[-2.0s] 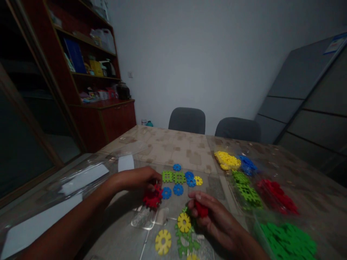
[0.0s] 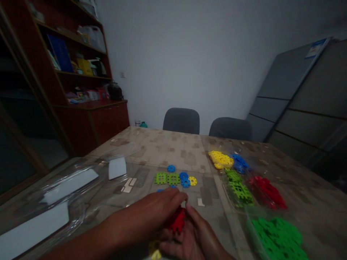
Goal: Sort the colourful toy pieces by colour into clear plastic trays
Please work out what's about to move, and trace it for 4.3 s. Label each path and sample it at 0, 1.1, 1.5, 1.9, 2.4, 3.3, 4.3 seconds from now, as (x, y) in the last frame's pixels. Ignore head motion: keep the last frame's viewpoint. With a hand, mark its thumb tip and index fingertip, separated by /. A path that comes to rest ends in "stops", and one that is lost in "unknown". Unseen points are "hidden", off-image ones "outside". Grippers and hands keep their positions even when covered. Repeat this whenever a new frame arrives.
red toothed toy pieces: (177, 220) (266, 182) hidden hidden hidden hidden hidden
stacked blue snowflake discs: (184, 180) (184, 180) (184, 180) (184, 180) (184, 180) (182, 185) (182, 187)
lime green square piece: (161, 178) (161, 178) (161, 178) (161, 178) (162, 178) (160, 188) (156, 181)
lime green square piece: (173, 179) (173, 179) (173, 179) (173, 179) (173, 179) (172, 187) (172, 184)
left hand: (170, 233)/(187, 210) (163, 192)/(172, 178) (162, 193)/(172, 182) (161, 194)/(170, 184) (158, 187)/(167, 175) (168, 183)/(169, 182) (174, 171)/(174, 166)
right hand: (186, 203)/(166, 209) (268, 177)/(267, 177) (262, 176)/(258, 176) (262, 181)/(255, 176) (265, 173)/(259, 172) (186, 186)/(182, 182) (183, 191)/(183, 185)

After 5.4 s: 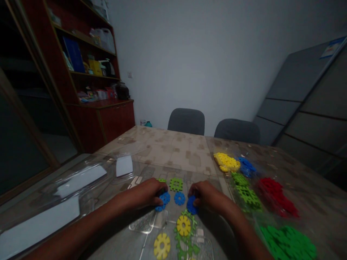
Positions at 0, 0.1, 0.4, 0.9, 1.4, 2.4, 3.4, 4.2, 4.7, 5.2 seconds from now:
blue snowflake disc: (165, 197) (165, 197) (163, 200) (166, 202) (172, 197) hidden hidden hidden hidden hidden
blue snowflake disc: (160, 206) (160, 206) (160, 207) (168, 207) (172, 202) hidden hidden hidden hidden hidden
stacked blue snowflake discs: (192, 205) (193, 207) (191, 205) (181, 198) (175, 193) hidden hidden hidden hidden hidden
yellow snowflake disc: (199, 182) (199, 182) (199, 182) (199, 182) (199, 182) (199, 182) (199, 195) (183, 226) hidden hidden
lime green square piece: (162, 181) (162, 181) (162, 181) (162, 181) (162, 181) hidden (167, 200) stops
left hand: (160, 205)/(165, 199) (161, 206)/(165, 199) (158, 209)/(162, 197) (164, 208)/(163, 202) (167, 202)/(166, 195) (170, 197)/(175, 192) (159, 206)/(168, 196) outside/(165, 235) (155, 255)/(162, 238) (155, 252)/(162, 239)
right hand: (198, 204)/(189, 197) (198, 210)/(189, 200) (198, 207)/(192, 199) (183, 204)/(183, 195) (173, 195)/(174, 197) (243, 155)/(245, 152) (199, 199)/(199, 195) (190, 239)/(183, 223) outside unknown

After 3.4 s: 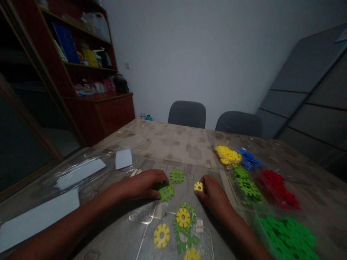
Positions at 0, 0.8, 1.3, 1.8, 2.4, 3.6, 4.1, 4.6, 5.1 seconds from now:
yellow snowflake disc: (199, 187) (183, 217) hidden hidden (195, 233) hidden hidden hidden hidden
yellow snowflake disc: (183, 217) (183, 222) hidden hidden (195, 234) hidden hidden hidden hidden
yellow snowflake disc: (162, 235) (163, 236) (161, 236) (162, 239) (182, 217) hidden hidden hidden hidden
yellow snowflake disc: (192, 255) (192, 255) hidden hidden (195, 236) hidden hidden hidden hidden
lime green square piece: (166, 192) (166, 192) (166, 192) (166, 192) (166, 192) (166, 192) (166, 192) (166, 189) (173, 174)
lime green frame piece: (186, 215) (186, 215) (186, 215) (186, 215) (186, 215) (186, 215) (186, 215) (183, 212) (185, 208)
lime green triangle piece: (185, 239) (185, 239) (185, 239) (185, 239) (185, 239) (185, 239) (185, 239) (185, 239) (183, 231)
left hand: (158, 198)/(168, 189) (155, 248)/(164, 225) (155, 244)/(162, 228) (155, 242)/(162, 230) (179, 221)/(176, 214) (169, 181)/(169, 183) (158, 195)/(168, 175) (162, 202)/(174, 177) (170, 183)/(179, 164)
right hand: (199, 191)/(199, 187) (189, 229)/(183, 214) outside unknown

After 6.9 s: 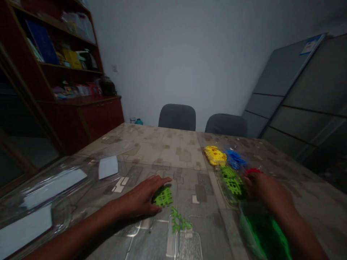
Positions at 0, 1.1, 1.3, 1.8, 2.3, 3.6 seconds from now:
left hand: (156, 209)/(172, 180) (173, 255)/(189, 225) (171, 253)/(189, 226) (173, 242)/(186, 225) (173, 228)/(190, 199) (174, 212)/(189, 197)
right hand: (246, 179)/(246, 186) (244, 167)/(242, 165) (245, 169)/(240, 168) (245, 173)/(238, 176) (238, 171)/(231, 171) (249, 186)/(248, 189)

